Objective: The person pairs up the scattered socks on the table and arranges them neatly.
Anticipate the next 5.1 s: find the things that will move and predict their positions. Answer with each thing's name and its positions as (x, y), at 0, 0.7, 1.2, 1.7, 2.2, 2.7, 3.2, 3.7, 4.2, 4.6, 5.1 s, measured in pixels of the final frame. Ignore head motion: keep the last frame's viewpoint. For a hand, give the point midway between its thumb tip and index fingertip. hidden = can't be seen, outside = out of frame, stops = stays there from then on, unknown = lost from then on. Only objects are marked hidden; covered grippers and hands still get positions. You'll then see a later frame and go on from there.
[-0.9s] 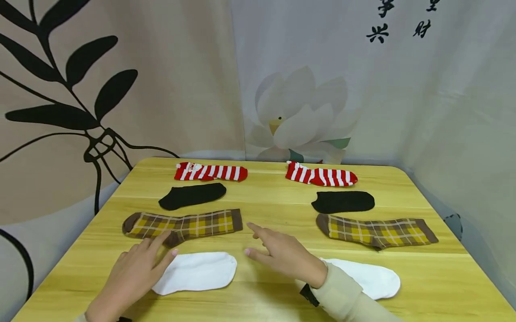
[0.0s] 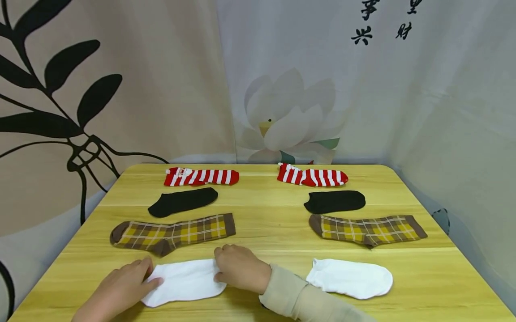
white ankle sock: (185, 281) (186, 283) (186, 283) (190, 284) (200, 277) (215, 274) (235, 276) (251, 278) (259, 278) stops
left hand: (155, 277) (155, 280) (154, 281) (158, 281) (165, 275) (178, 275) (196, 277) (211, 279) (220, 279) stops
right hand: (213, 273) (213, 276) (213, 276) (218, 277) (230, 271) (245, 266) (265, 267) (279, 270) (285, 272) stops

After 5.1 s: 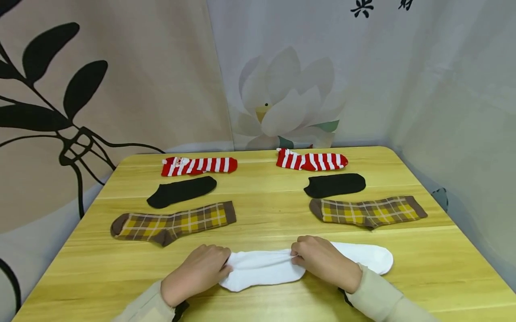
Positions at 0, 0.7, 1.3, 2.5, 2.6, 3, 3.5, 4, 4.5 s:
white ankle sock: (263, 268) (262, 266) (262, 269) (278, 286) stops
white ankle sock: (358, 257) (358, 257) (358, 257) (358, 257) (358, 257) (358, 257) (358, 257) (361, 272) (361, 270)
left hand: (224, 269) (224, 268) (228, 261) (285, 237) (289, 236) (306, 241) (317, 254) (314, 261) (312, 260)
right hand: (289, 259) (291, 261) (290, 260) (331, 245) (338, 243) (368, 239) (380, 242) (377, 252) (377, 254)

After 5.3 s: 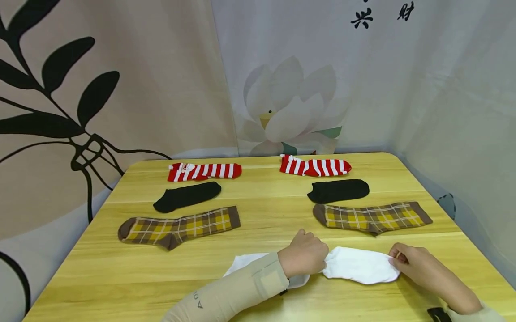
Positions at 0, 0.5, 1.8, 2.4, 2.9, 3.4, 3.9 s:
white ankle sock: (359, 265) (359, 265) (353, 260) (327, 257) (304, 256) (280, 263) (269, 269)
left hand: (313, 264) (314, 264) (306, 258) (282, 260) (260, 260) (239, 266) (230, 273)
right hand: (384, 260) (386, 259) (380, 250) (358, 247) (337, 245) (314, 249) (302, 255)

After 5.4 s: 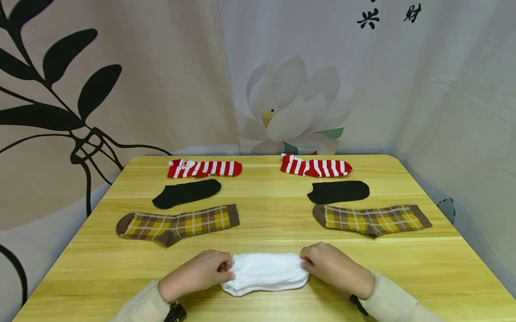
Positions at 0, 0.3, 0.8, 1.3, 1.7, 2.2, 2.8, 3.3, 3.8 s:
left hand: (227, 276) (228, 276) (223, 271) (188, 248) (162, 234) (139, 221) (127, 217) (125, 219) (121, 224)
right hand: (298, 265) (299, 265) (298, 262) (275, 235) (256, 216) (241, 208) (234, 207) (231, 212) (229, 211)

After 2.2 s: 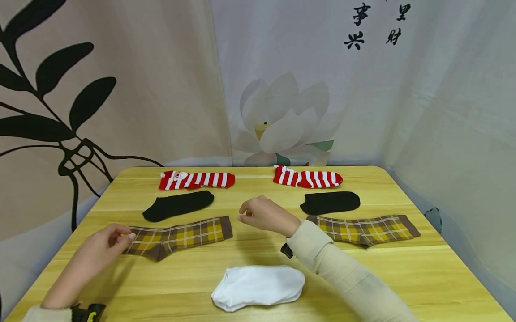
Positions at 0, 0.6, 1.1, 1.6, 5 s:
left hand: (129, 233) (116, 229) (114, 231) (109, 237) (107, 235)
right hand: (234, 218) (227, 217) (224, 223) (222, 222) (227, 212)

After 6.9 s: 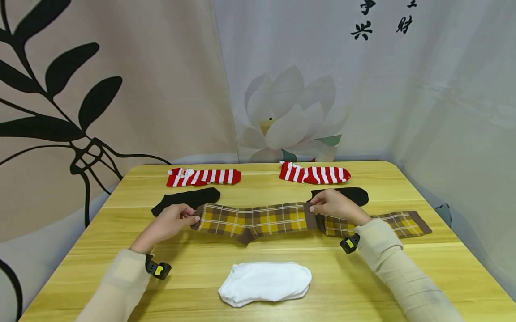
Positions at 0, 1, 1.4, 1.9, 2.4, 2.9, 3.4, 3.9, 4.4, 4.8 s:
yellow and brown plaid sock: (253, 221) (254, 226) (254, 227) (256, 228) (257, 229) (256, 233) (258, 236) (265, 238) stops
left hand: (192, 218) (196, 228) (196, 232) (196, 232) (197, 232) (196, 233) (196, 234) (202, 224) (246, 208) (275, 207)
right hand: (306, 209) (303, 215) (302, 217) (301, 218) (302, 216) (302, 217) (300, 215) (300, 210) (323, 207) (348, 208)

